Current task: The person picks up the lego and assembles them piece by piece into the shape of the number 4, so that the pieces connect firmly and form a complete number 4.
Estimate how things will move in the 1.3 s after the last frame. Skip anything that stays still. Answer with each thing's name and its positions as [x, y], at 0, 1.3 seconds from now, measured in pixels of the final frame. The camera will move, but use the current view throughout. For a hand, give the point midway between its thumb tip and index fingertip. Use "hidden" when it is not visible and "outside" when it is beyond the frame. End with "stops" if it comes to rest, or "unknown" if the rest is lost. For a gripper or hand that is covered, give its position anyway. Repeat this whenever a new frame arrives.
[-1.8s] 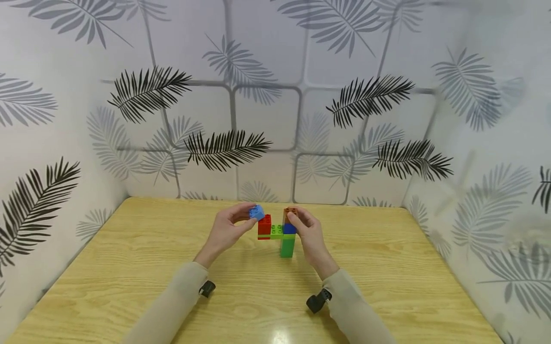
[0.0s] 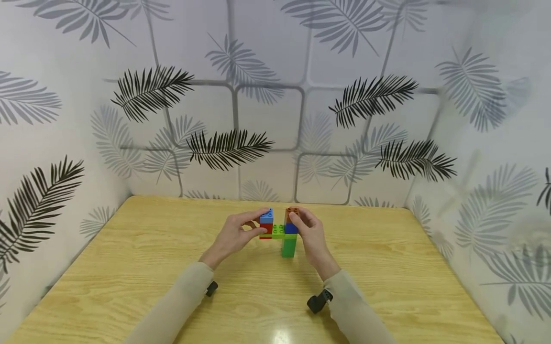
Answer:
right hand: [290, 207] [285, 232]

